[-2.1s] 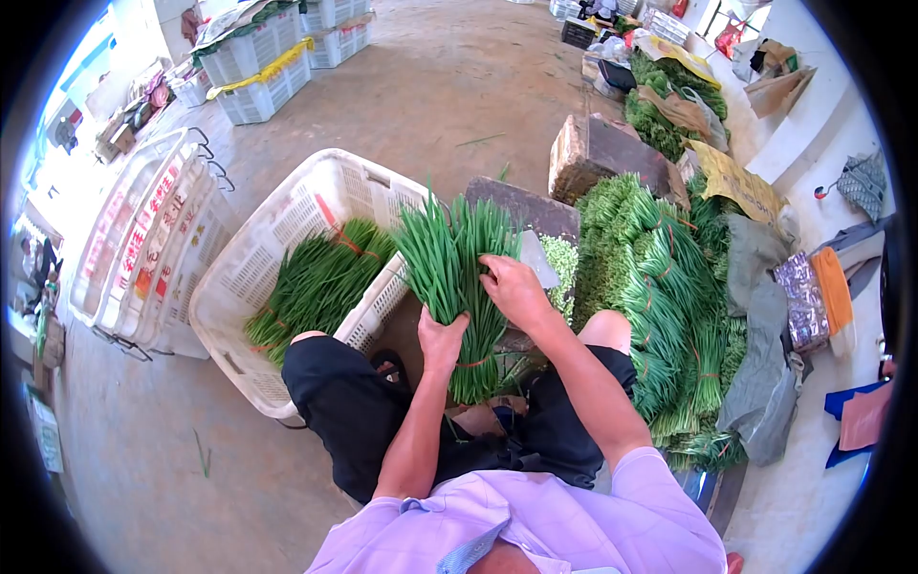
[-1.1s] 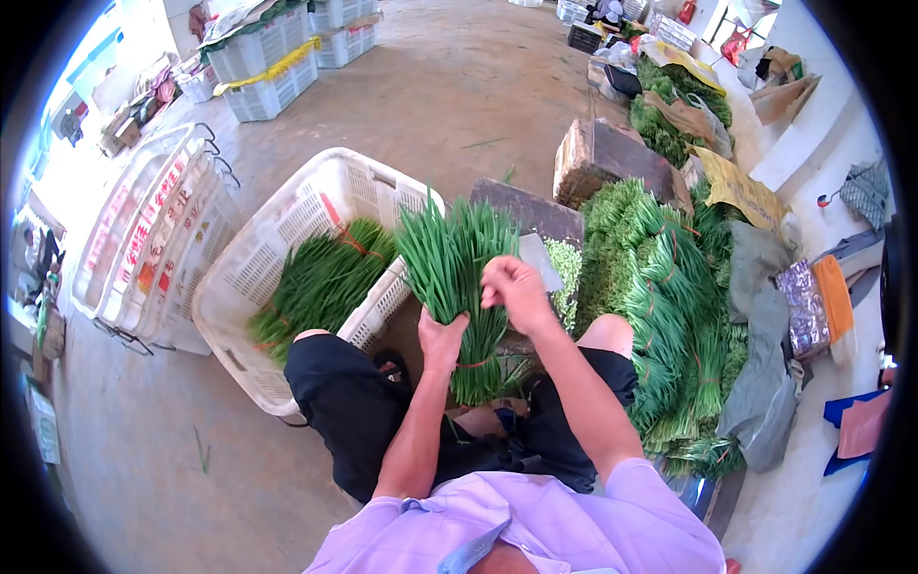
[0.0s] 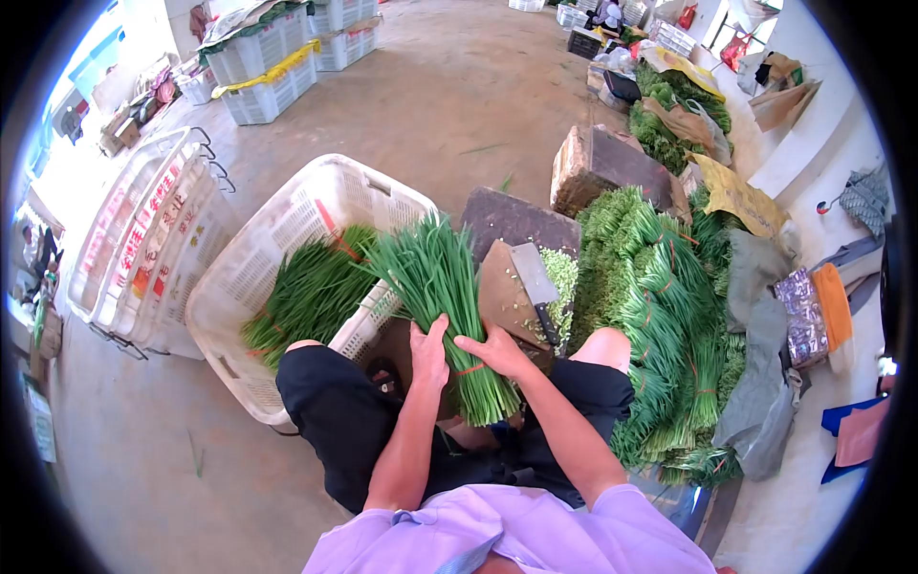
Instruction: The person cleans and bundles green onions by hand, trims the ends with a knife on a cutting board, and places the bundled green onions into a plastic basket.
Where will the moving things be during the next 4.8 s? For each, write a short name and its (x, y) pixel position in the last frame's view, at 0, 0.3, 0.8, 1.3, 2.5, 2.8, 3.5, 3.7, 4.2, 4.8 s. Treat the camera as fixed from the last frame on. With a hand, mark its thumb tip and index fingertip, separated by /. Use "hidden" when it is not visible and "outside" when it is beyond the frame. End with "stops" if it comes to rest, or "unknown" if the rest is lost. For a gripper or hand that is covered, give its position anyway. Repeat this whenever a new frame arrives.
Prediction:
green onion bundle with red tie: (449, 313) (453, 306) (457, 301) (458, 304) (466, 308) (470, 305) (458, 325) (457, 323) (457, 313) (463, 308)
left hand: (447, 315)/(436, 302) (436, 313)/(435, 304) (451, 316)/(447, 305) (458, 320)/(454, 307) (459, 321)/(458, 312) (447, 325)/(453, 317) (445, 312)/(445, 303) (442, 314)/(445, 307) (430, 313)/(432, 301) (435, 316)/(434, 306)
right hand: (456, 342)/(465, 317) (463, 332)/(466, 315) (452, 304)/(453, 293) (456, 289)/(458, 285) (482, 299)/(480, 301) (432, 362)/(432, 365) (462, 354)/(465, 324) (453, 343)/(479, 305) (468, 317)/(485, 298) (483, 303)/(505, 278)

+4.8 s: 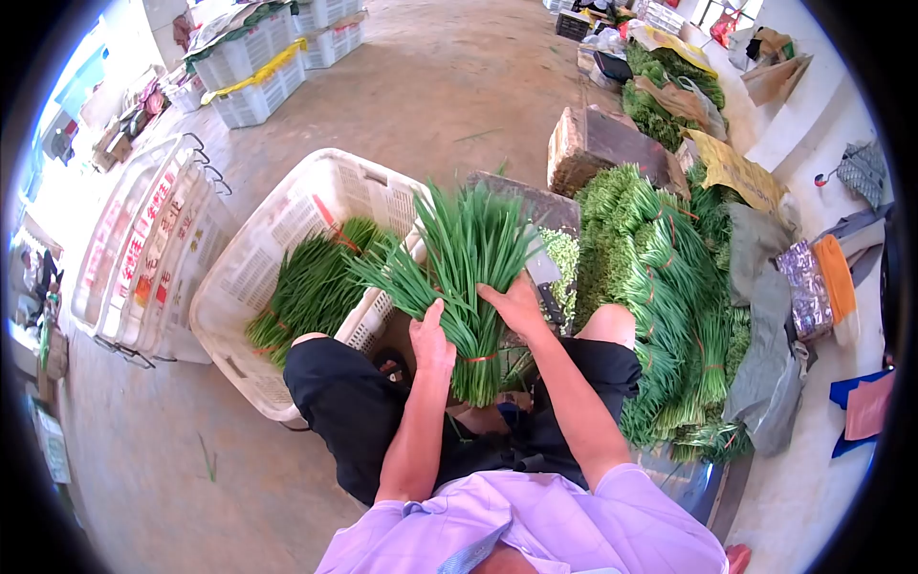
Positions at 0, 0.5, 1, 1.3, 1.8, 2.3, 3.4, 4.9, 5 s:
green onion bundle with red tie: (466, 291) (461, 292) (460, 293) (459, 293) (459, 293) (458, 296) (451, 299) (439, 290) (442, 291)
right hand: (486, 285)/(506, 259) (458, 308)/(459, 292) (460, 303)/(466, 297) (467, 295)/(469, 283) (460, 309)/(460, 297) (472, 299)/(468, 292) (509, 286)/(507, 286) (460, 318)/(453, 303) (459, 315)/(451, 304)

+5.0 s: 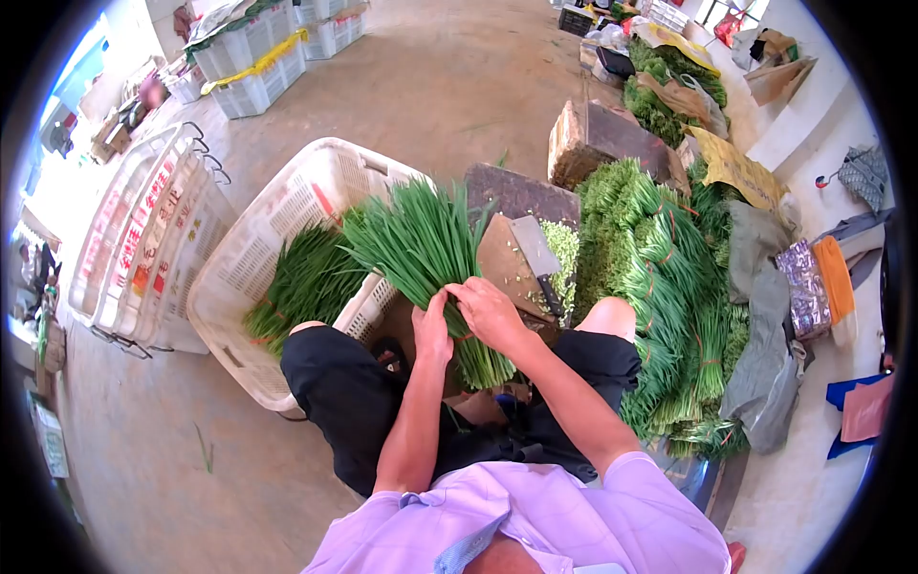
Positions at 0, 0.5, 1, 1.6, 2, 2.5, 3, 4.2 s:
green onion bundle with red tie: (442, 280) (440, 277) (505, 300) (526, 298) (532, 239) (395, 202) (284, 243) (309, 254)
left hand: (440, 290)/(442, 283) (431, 289)/(433, 279) (478, 295)/(496, 288) (404, 222)/(418, 214) (494, 256)/(477, 210) (416, 213)/(410, 139) (308, 225)/(293, 207) (343, 223)/(326, 212)
right hand: (459, 304)/(451, 293) (492, 289)/(498, 285) (509, 335)/(519, 301) (547, 333)/(545, 308) (558, 244)/(537, 263) (471, 167)/(434, 192) (373, 224)/(381, 213) (373, 227)/(386, 221)

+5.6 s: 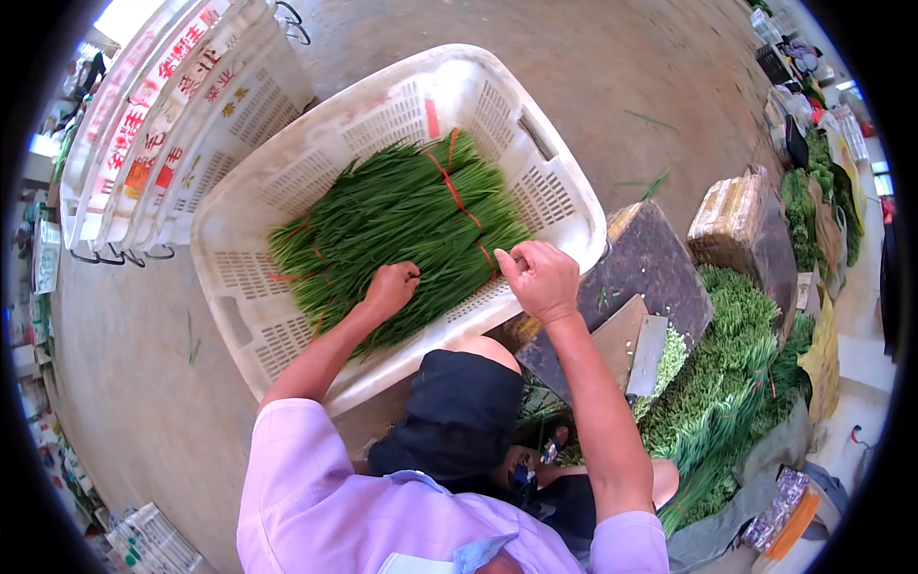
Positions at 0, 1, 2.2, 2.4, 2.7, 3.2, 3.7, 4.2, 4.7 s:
green onion bundle with red tie: hidden hidden hidden hidden hidden hidden (743, 495) (586, 445) (628, 450)
left hand: (416, 281)/(415, 275) (412, 298)/(411, 303) (522, 495)/(541, 471) (520, 501)/(538, 475) (519, 502)/(539, 478) (523, 515)/(542, 488) (609, 522)/(625, 474) (570, 408)/(595, 396) (618, 438)/(625, 409)
right hand: (499, 254)/(519, 263) (501, 263)/(525, 270) (677, 503)/(689, 506) (680, 500)/(687, 503) (689, 478)/(695, 479) (697, 478)/(690, 467) (700, 545)/(701, 504) (603, 476)/(603, 440) (634, 477)/(644, 433)

